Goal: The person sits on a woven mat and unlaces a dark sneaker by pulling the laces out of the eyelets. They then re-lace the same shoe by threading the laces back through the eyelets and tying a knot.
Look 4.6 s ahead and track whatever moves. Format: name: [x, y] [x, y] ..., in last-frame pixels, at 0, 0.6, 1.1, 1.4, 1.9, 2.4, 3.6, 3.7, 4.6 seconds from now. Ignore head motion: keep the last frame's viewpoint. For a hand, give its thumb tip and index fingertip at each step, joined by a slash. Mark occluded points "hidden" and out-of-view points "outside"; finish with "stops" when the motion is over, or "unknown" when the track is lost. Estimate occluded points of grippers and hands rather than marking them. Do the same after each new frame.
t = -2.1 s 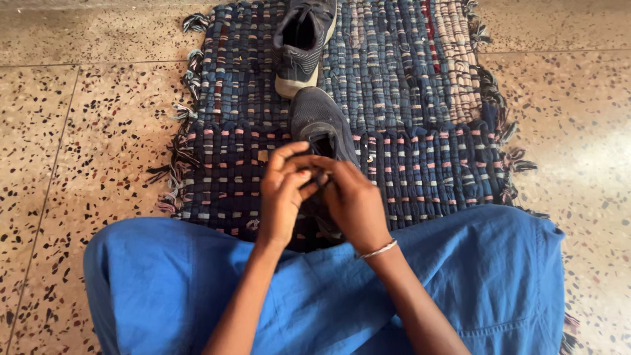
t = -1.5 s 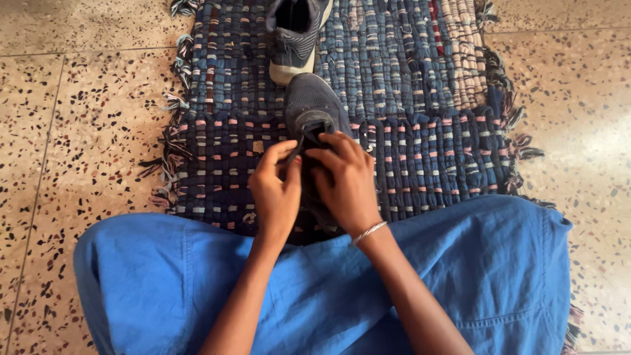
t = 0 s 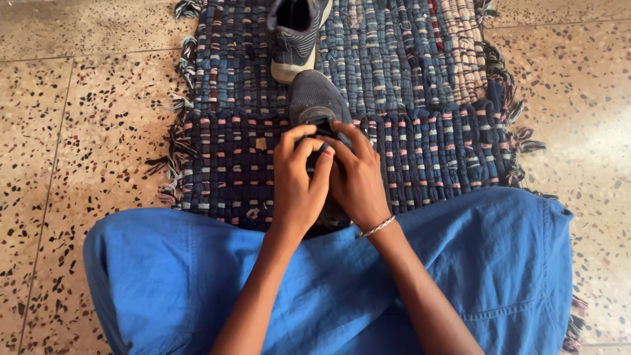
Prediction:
dark sneaker: [321, 143] [328, 149] [325, 146] [320, 151] [308, 155] [302, 171] stops
dark blue shoelace: [322, 144] [340, 137] [335, 140] [317, 138] [298, 135] [291, 139] [304, 137] stops
left hand: [328, 154]/[323, 150] [306, 133]/[316, 127] [314, 138]/[321, 129] [269, 123]/[287, 124] [274, 138]/[276, 133] [264, 135]/[280, 126] [251, 141]/[268, 131] [252, 141]/[267, 132] [277, 145]/[278, 152]
right hand: [332, 161]/[326, 138] [396, 127]/[368, 144] [340, 153]/[360, 139] [353, 151]/[356, 133] [348, 151]/[347, 150] [322, 117]/[325, 117] [373, 130]/[371, 131] [403, 134]/[393, 131] [344, 161]/[375, 113]

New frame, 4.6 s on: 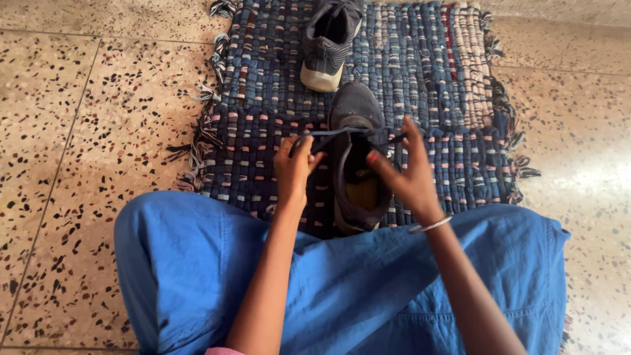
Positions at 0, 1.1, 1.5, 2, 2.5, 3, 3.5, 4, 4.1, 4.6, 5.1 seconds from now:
dark blue shoelace: [343, 132] [394, 139] [401, 138] [411, 152] [396, 146] [372, 141] [323, 144] [369, 176] [382, 161] [371, 150] [357, 130]
left hand: [311, 138]/[310, 144] [366, 131]/[373, 127] [367, 132]/[370, 133] [377, 159]/[380, 141] [370, 165]/[378, 165] [364, 132]/[364, 128] [279, 135]/[285, 134] [354, 174]/[371, 148] [341, 167]/[355, 143] [344, 139]/[338, 130] [327, 128]/[332, 138]
right hand: [378, 157]/[411, 118] [436, 143]/[426, 143] [452, 141]/[452, 129] [445, 147]/[445, 135] [449, 149]/[449, 135] [414, 160]/[401, 146] [401, 169]/[401, 160] [374, 161]/[372, 144] [383, 135]/[377, 134] [387, 124]/[377, 135] [395, 124]/[378, 137]

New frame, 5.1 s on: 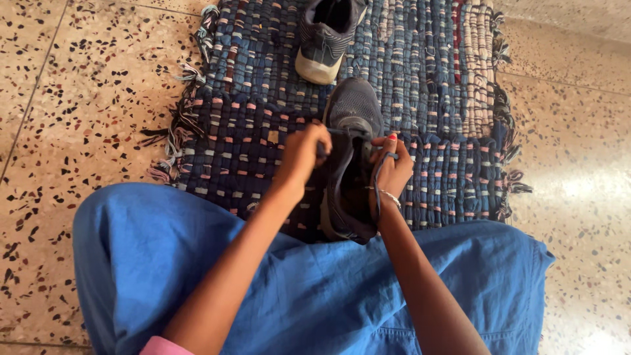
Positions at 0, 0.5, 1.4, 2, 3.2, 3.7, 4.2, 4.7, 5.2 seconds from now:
dark sneaker: [352, 160] [351, 161] [355, 160] [352, 162] [351, 163] [355, 163] [355, 157] [364, 158] [365, 159]
dark blue shoelace: [353, 136] [340, 129] [380, 161] [366, 151] [345, 153] [351, 143] [353, 114] stops
left hand: [321, 132]/[326, 143] [303, 118]/[291, 86] [353, 153]/[337, 126] [349, 155]/[340, 134] [343, 163]/[332, 139] [343, 161]/[336, 143] [408, 185]/[419, 162] [374, 172]/[377, 146] [372, 177]/[377, 164]
right hand: [393, 135]/[374, 145] [397, 134]/[374, 145] [407, 137]/[384, 142] [379, 137]/[385, 135] [350, 161]/[362, 148] [382, 166]/[379, 147] [386, 177]/[391, 154] [403, 166]/[400, 152] [402, 167]/[401, 152]

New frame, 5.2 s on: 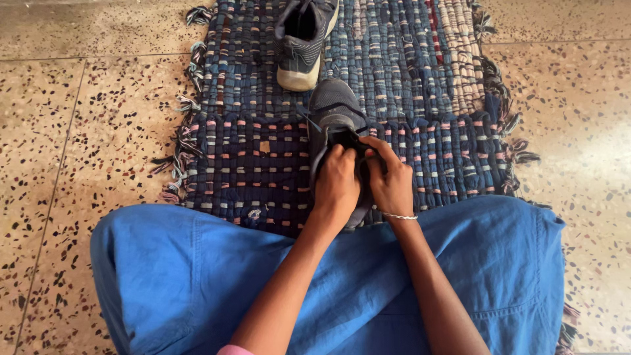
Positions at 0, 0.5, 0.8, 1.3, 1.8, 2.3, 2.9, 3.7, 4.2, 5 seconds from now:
dark sneaker: [341, 152] [333, 154] [337, 152] [338, 153] [339, 153] [344, 152] [337, 158] [324, 162] [340, 160] [321, 164]
dark blue shoelace: [333, 111] [320, 121] [324, 119] [324, 120] [327, 125] [346, 149] [325, 138] [329, 129] [347, 129] [337, 131]
left hand: [349, 168]/[352, 154] [346, 170]/[348, 154] [348, 168]/[344, 143] [350, 153]/[330, 145] [347, 165]/[344, 159] [347, 155]/[348, 148] [261, 146]/[263, 132] [321, 181]/[299, 141] [322, 184]/[304, 142] [305, 176]/[301, 142]
right hand: [370, 152]/[365, 138] [364, 152]/[359, 138] [371, 159]/[364, 138] [370, 159]/[364, 137] [368, 162]/[363, 139] [370, 149]/[370, 140] [413, 145]/[412, 137] [347, 124]/[347, 137] [392, 149]/[389, 154] [329, 140]/[327, 128]

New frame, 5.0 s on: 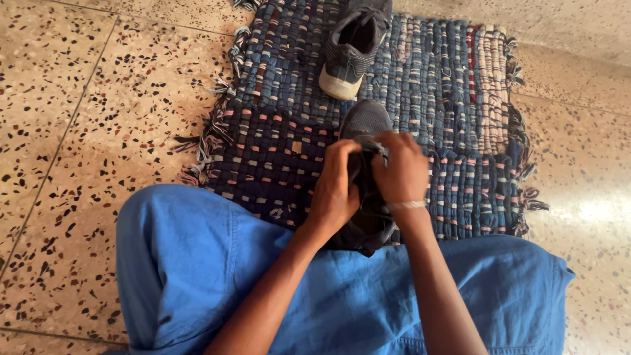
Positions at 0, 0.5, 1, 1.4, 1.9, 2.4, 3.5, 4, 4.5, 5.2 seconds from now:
dark blue shoelace: [371, 145] [359, 143] [359, 148] [359, 158] [366, 160] [378, 166] hidden [369, 150] [376, 154] [366, 153]
left hand: [350, 185]/[359, 151] [352, 181]/[345, 141] [353, 181]/[346, 129] [354, 178]/[352, 133] [365, 180]/[373, 135] [355, 180]/[368, 147] [349, 158]/[345, 143] [344, 153]/[341, 141] [350, 158]/[349, 146] [354, 156]/[355, 145]
right hand: [378, 154]/[379, 143] [368, 149]/[372, 139] [367, 162]/[363, 146] [362, 158]/[368, 149] [376, 148]/[374, 146] [437, 155]/[403, 144] [359, 152]/[367, 143] [378, 148]/[379, 147] [414, 141]/[417, 143] [373, 156]/[376, 146]

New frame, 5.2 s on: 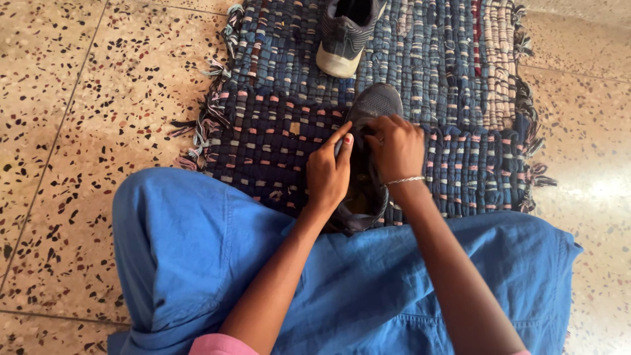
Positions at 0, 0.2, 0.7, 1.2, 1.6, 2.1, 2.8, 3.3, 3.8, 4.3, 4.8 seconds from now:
dark blue shoelace: [361, 132] [359, 130] [362, 130] [368, 133] [364, 129] [374, 133] [374, 132] [364, 126] [360, 130] [378, 134] [369, 134]
right hand: [369, 135]/[371, 125] [374, 130]/[374, 127] [395, 121]/[392, 118] [408, 127]/[410, 119] [375, 128]/[375, 123] [394, 115]/[397, 104] [396, 108]/[393, 104] [376, 119]/[383, 125] [396, 108]/[398, 118] [411, 118]/[417, 123] [383, 136]/[386, 133]

